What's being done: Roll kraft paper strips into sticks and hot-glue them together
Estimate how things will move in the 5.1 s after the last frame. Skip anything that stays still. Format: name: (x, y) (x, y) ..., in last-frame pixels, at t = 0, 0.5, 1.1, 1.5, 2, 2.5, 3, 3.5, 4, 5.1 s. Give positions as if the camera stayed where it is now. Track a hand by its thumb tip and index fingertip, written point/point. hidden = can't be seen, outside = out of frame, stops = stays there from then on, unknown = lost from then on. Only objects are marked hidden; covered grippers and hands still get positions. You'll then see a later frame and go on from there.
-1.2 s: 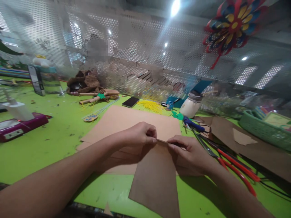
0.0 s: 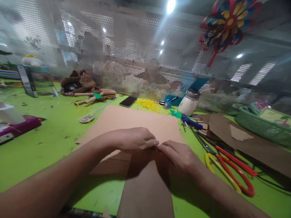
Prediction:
brown kraft paper piece: (148, 185) (149, 190) (148, 186) (149, 186) (149, 181) (154, 171) (154, 167) (156, 169) (157, 168) (154, 169)
left hand: (160, 144)/(152, 155) (160, 146)/(152, 156) (162, 146)/(151, 153) (163, 147)/(152, 155) (161, 144)/(154, 151) (159, 141)/(159, 145) (156, 139)/(158, 142) (162, 141)/(164, 142) (160, 139)/(161, 141) (157, 142)/(158, 145)
right hand: (162, 158)/(155, 151) (163, 158)/(162, 162) (165, 155)/(160, 155) (164, 154)/(159, 154) (166, 145)/(160, 142) (168, 143)/(165, 139) (170, 142)/(166, 142) (172, 142)/(168, 135) (172, 140)/(170, 141) (171, 142)/(170, 146)

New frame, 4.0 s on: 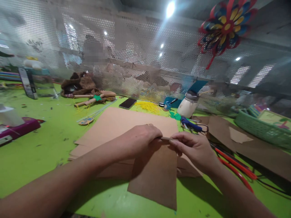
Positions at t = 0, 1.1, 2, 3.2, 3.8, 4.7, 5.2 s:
brown kraft paper piece: (156, 171) (153, 172) (153, 179) (154, 176) (159, 174) (168, 186) (149, 177)
left hand: (159, 142)/(160, 143) (156, 145)/(157, 147) (158, 147)/(158, 149) (149, 145)/(152, 148) (149, 144)/(147, 147) (166, 154)/(166, 153) (162, 137)/(164, 142)
right hand: (171, 143)/(169, 143) (170, 145)/(169, 148) (168, 148)/(164, 148) (167, 146)/(167, 156) (170, 141)/(173, 151) (176, 161)/(166, 148) (170, 153)/(165, 156)

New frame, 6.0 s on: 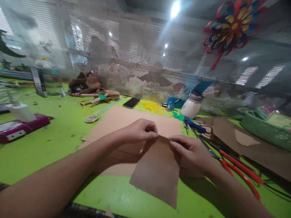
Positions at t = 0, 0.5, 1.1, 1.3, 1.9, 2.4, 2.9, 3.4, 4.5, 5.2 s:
brown kraft paper piece: (157, 168) (157, 170) (162, 169) (161, 167) (163, 167) (167, 152) stops
left hand: (157, 138)/(156, 139) (159, 142)/(164, 143) (162, 140)/(170, 140) (167, 134)/(164, 143) (165, 142)/(168, 147) (166, 139)/(173, 140) (166, 139)/(173, 137) (165, 138)/(172, 139) (166, 136)/(170, 136) (162, 135)/(169, 137)
right hand: (171, 143)/(166, 144) (171, 147)/(164, 143) (179, 146)/(171, 139) (178, 149)/(169, 144) (179, 145)/(165, 142) (182, 145)/(178, 132) (183, 143)/(179, 141) (181, 144)/(176, 140) (178, 140)/(176, 140) (178, 140)/(177, 140)

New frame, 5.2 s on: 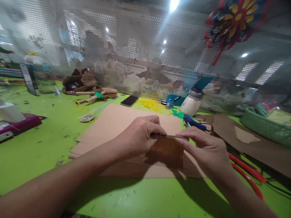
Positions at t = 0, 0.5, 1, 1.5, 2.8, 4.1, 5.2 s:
brown kraft paper piece: (165, 152) (165, 153) (166, 164) (167, 167) (165, 168) (156, 171) (176, 115)
left hand: (161, 135)/(168, 137) (158, 137)/(167, 139) (160, 138)/(167, 140) (159, 141)/(165, 143) (159, 136)/(148, 138) (156, 144)/(156, 143) (160, 126)/(165, 131)
right hand: (178, 140)/(177, 139) (178, 141)/(175, 140) (179, 142)/(176, 139) (178, 143)/(172, 143) (174, 140)/(179, 148) (173, 148)/(163, 134) (177, 129)/(174, 134)

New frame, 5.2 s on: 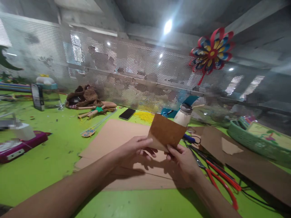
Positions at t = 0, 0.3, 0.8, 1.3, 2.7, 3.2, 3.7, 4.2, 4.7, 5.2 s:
brown kraft paper piece: (166, 133) (165, 132) (165, 132) (149, 139) (149, 186) (149, 175) (152, 174) (153, 182) (155, 184) (157, 177)
left hand: (153, 143)/(158, 146) (156, 143)/(154, 145) (159, 146)/(159, 148) (148, 141)/(150, 141) (152, 158)/(154, 154) (151, 153)/(151, 150) (146, 152)/(155, 149) (155, 158)/(155, 163) (155, 161)/(156, 164) (155, 159)/(158, 161)
right hand: (168, 145)/(166, 149) (166, 146)/(164, 149) (165, 145)/(161, 147) (170, 149)/(168, 154) (160, 160)/(155, 160) (165, 157)/(160, 154) (166, 158)/(159, 154) (166, 166)/(155, 157) (164, 162)/(158, 153) (163, 158)/(163, 161)

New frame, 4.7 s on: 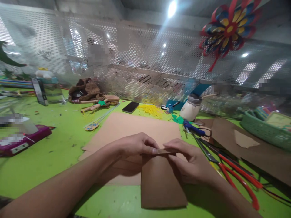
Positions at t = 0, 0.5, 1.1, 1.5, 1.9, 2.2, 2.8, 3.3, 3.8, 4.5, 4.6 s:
brown kraft paper piece: (162, 179) (164, 172) (164, 173) (165, 173) (164, 169) (164, 170) (164, 173) (170, 178) (170, 176) (168, 182) (165, 180)
left hand: (161, 155)/(162, 158) (162, 152)/(165, 155) (160, 151)/(166, 152) (160, 151)/(165, 154) (160, 150)/(167, 153) (160, 151)/(167, 154) (162, 153)/(166, 155) (154, 153)/(157, 158) (158, 152)/(157, 160) (165, 154)/(165, 161) (164, 155)/(164, 160)
right hand: (172, 156)/(164, 146) (170, 152)/(171, 155) (173, 153)/(170, 156) (173, 153)/(171, 154) (173, 153)/(171, 157) (173, 152)/(171, 157) (170, 154)/(166, 156) (172, 149)/(173, 158) (172, 150)/(171, 157) (169, 151)/(169, 157) (168, 152)/(167, 156)

